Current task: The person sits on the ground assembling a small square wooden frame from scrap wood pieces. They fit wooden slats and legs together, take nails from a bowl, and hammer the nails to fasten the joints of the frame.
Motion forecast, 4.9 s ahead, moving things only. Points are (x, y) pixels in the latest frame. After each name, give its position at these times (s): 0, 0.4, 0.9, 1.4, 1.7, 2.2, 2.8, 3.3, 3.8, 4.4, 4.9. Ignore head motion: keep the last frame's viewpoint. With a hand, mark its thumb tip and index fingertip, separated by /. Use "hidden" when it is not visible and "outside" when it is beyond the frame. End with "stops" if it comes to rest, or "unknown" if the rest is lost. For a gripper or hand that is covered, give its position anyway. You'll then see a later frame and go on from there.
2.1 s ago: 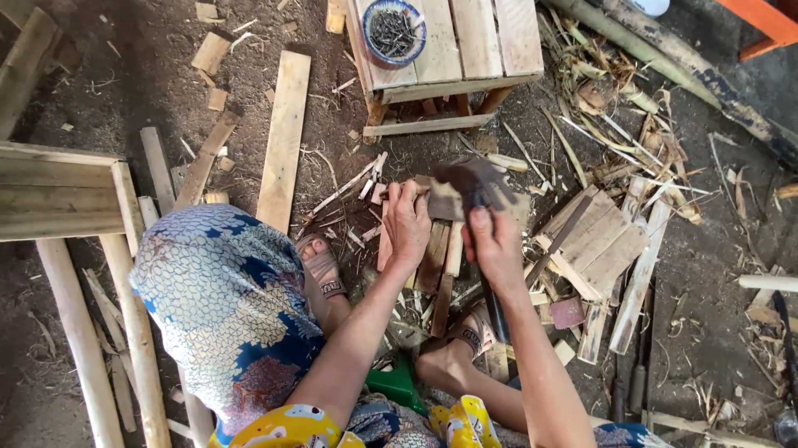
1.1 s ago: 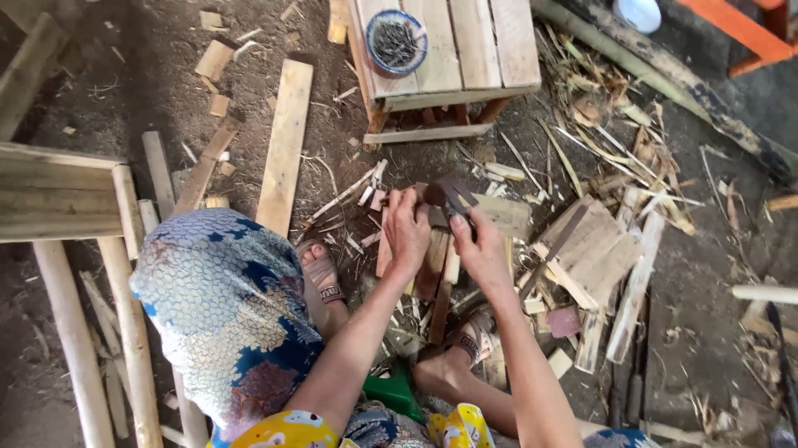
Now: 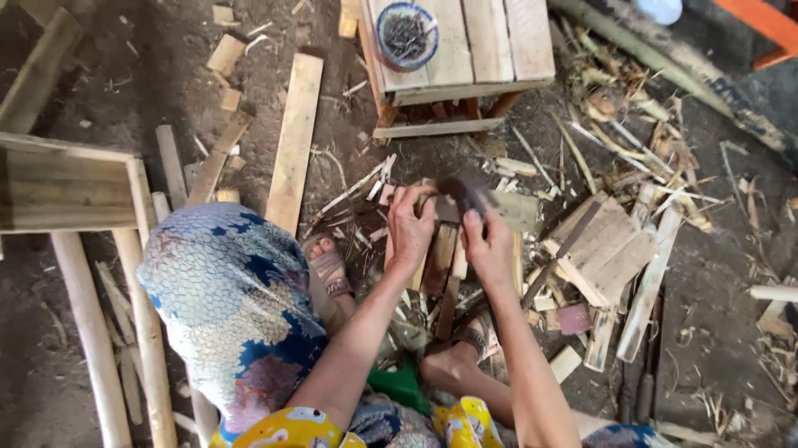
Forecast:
claw hammer with dark handle: (478, 227) (494, 243) (493, 234) (492, 240) (482, 246) (474, 236) (452, 263) (466, 269) (443, 272) (481, 242) (484, 224)
small square wooden frame with legs: (474, 227) (466, 218) (464, 218) (463, 216) (463, 216) (465, 219) (468, 214) (466, 216) (468, 221) (464, 216) (461, 212)
left hand: (428, 200)/(429, 194) (431, 203)/(411, 187) (432, 201)/(422, 184) stops
right hand: (469, 213)/(462, 228) (493, 217)/(482, 238) (480, 213)/(469, 232) (496, 215)/(482, 227) (489, 221)/(479, 226) (476, 208)/(464, 220) (475, 221)/(458, 233) (492, 224)/(477, 235) (476, 229)/(460, 237) (477, 224)/(463, 236) (492, 197)/(469, 226)

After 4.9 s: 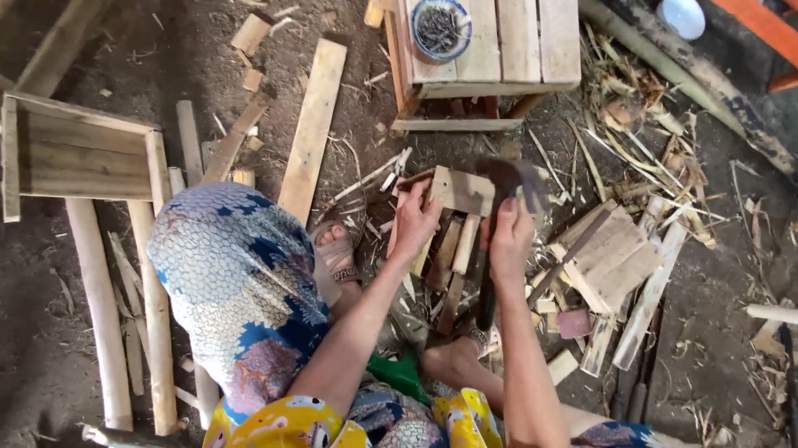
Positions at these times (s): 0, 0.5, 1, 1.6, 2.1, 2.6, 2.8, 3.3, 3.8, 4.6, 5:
claw hammer with dark handle: (501, 224) (522, 231) (538, 231) (498, 278) (460, 265) (455, 264) (444, 288) (462, 250) (500, 284) (474, 281) (454, 270)
small square wooden frame with legs: (474, 210) (477, 207) (475, 215) (482, 212) (480, 210) (481, 213) (481, 216) stops
left hand: (439, 201)/(432, 183) (441, 198)/(432, 178) (449, 203)/(439, 180) (450, 200)/(440, 179) (445, 196)/(436, 179) (442, 200)/(433, 179) (444, 202)/(434, 180) (445, 206)/(437, 185) (453, 206)/(441, 185) (451, 206)/(441, 173) (455, 205)/(441, 170)
right hand: (512, 198)/(486, 226) (509, 214)/(497, 215) (537, 215)/(515, 212) (547, 237)/(522, 249) (509, 229)/(488, 237) (494, 223)/(478, 232) (496, 243)/(480, 250) (495, 203)/(479, 215) (545, 244)/(517, 255) (520, 240)/(497, 251) (499, 225)/(479, 236)

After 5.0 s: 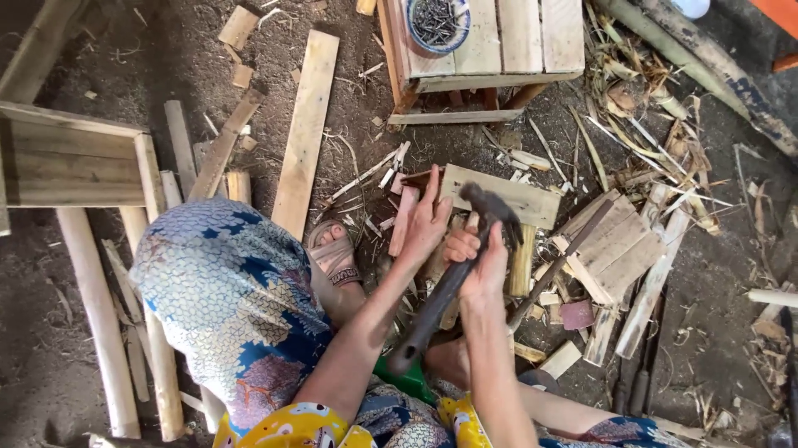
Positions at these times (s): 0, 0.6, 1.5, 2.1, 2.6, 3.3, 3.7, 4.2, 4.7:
claw hammer with dark handle: (455, 268) (461, 265) (505, 288) (497, 286) (608, 298) (534, 315) (528, 314) stops
small square wooden frame with legs: (487, 214) (489, 226) (511, 220) (505, 219) (486, 210) (477, 204) (475, 207) (474, 212) (479, 206)
long rusty metal file: (569, 250) (569, 250) (569, 250) (569, 250) (569, 250) (569, 250) (562, 241) (572, 233) (572, 233)
short brown wooden slat: (444, 246) (444, 246) (444, 246) (444, 246) (444, 246) (444, 246) (444, 246) (445, 243) (443, 227)
left hand: (456, 201)/(442, 164) (454, 206)/(440, 167) (492, 212)/(468, 171) (474, 212)/(455, 171) (453, 186)/(432, 159) (442, 174)/(422, 159) (447, 177)/(427, 160) (444, 175)/(421, 157) (444, 174)/(421, 154)
right hand: (501, 220)/(481, 232) (505, 210)/(490, 227) (552, 250)/(537, 261) (534, 235)/(516, 249) (612, 268)/(620, 276) (529, 301)/(541, 300) (473, 308)/(485, 305) (421, 250)/(432, 244) (432, 223)/(448, 219)

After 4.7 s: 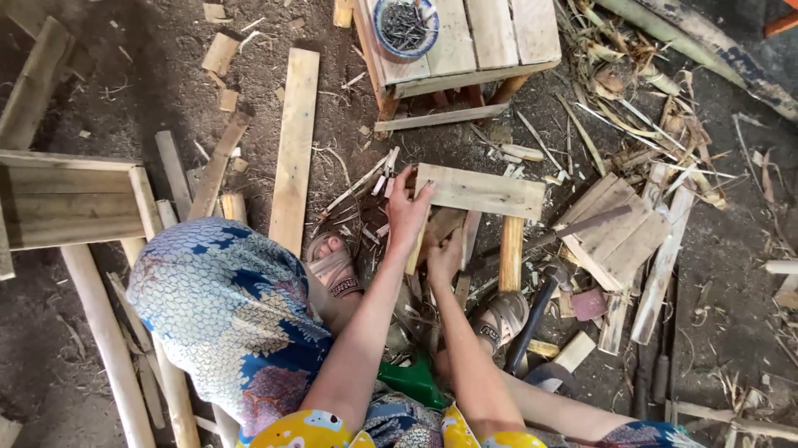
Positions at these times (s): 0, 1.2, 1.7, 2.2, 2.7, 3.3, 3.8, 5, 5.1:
claw hammer with dark handle: (536, 311) (536, 311) (530, 310) (566, 301) (553, 227) (534, 182) (533, 203) (568, 178) (562, 189)
short brown wooden slat: (440, 234) (444, 256) (441, 249) stops
left hand: (434, 183)/(410, 165) (442, 186)/(427, 170) (436, 187)/(427, 180) (437, 188)/(427, 181) (439, 188)/(431, 181) (433, 181)/(427, 172) (434, 183)/(432, 169) (444, 193)/(436, 182) (443, 190)/(434, 178)
right hand: (430, 231)/(446, 225) (441, 239)/(450, 231) (522, 299)/(537, 304) (587, 271)/(575, 278) (510, 237)/(520, 219) (488, 208)/(494, 196) (493, 232)/(501, 217) (549, 177)/(558, 177) (539, 192)/(552, 190)

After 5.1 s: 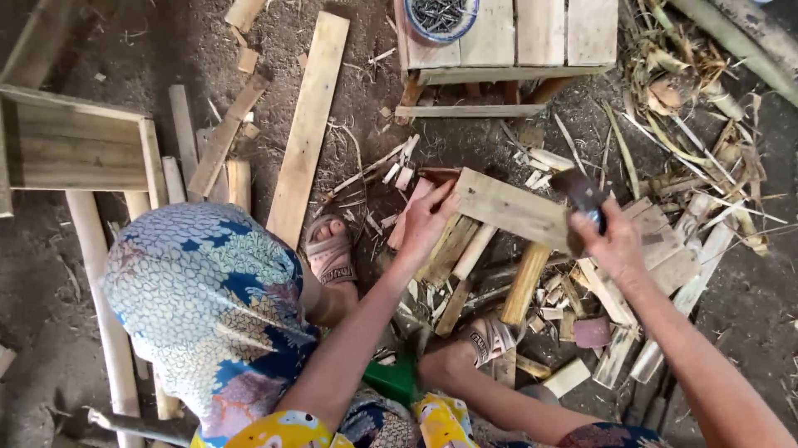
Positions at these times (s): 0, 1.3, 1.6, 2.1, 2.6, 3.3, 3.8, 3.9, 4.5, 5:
claw hammer with dark handle: (592, 214) (535, 281) (534, 272) (520, 282) (551, 275) (532, 251) (622, 279) (599, 294) (548, 358) (548, 358)
small square wooden frame with legs: (505, 229) (500, 226) (497, 222) (493, 212) (494, 199) (483, 201) (491, 212) (492, 212) (490, 214) (499, 226)
left hand: (461, 196)/(454, 181) (475, 217)/(454, 181) (473, 217)/(452, 185) (470, 212)/(448, 183) (461, 203)/(439, 177) (463, 201)/(442, 175) (468, 210)/(447, 182) (470, 212)/(449, 183) (452, 195)/(439, 179) (474, 223)/(459, 192)
right hand: (566, 213)/(581, 212) (522, 236)/(530, 238) (534, 222)/(536, 235) (541, 249)/(510, 256) (562, 236)/(523, 254) (519, 222)/(510, 209) (622, 236)/(630, 237) (598, 260)/(604, 271) (580, 258)/(573, 255) (445, 221)/(454, 210)

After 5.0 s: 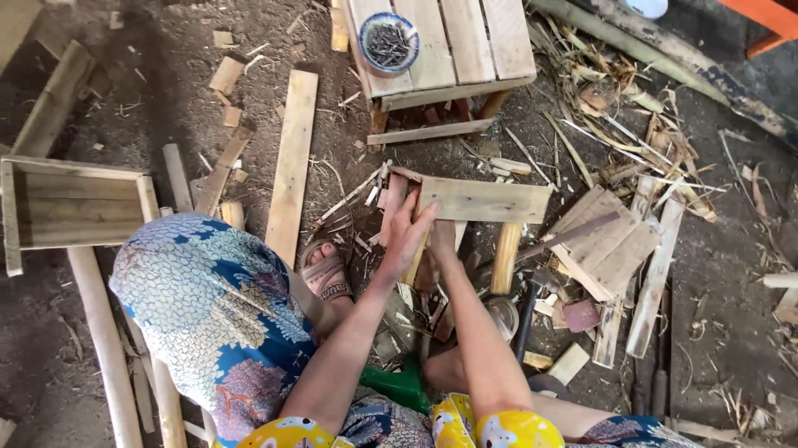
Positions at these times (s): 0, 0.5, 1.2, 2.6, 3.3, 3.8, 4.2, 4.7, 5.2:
small square wooden frame with legs: (471, 214) (472, 195) (473, 209) (461, 191) (459, 190) (459, 185) (452, 178) (451, 187) (446, 191)
left hand: (444, 205)/(429, 185) (413, 201)/(421, 192) (403, 202)/(423, 214) (381, 203)/(396, 205) (378, 207)/(393, 215) (407, 278)/(390, 258) (462, 249)/(445, 230) (470, 244)/(466, 231) (465, 249)/(459, 243)
right hand: (426, 223)/(433, 213) (521, 245)/(520, 256) (538, 241)/(535, 224) (507, 232)/(503, 225) (501, 235)/(490, 229) (505, 229)/(491, 234) (498, 210)/(483, 217) (509, 214)/(484, 210) (543, 234)/(499, 221)

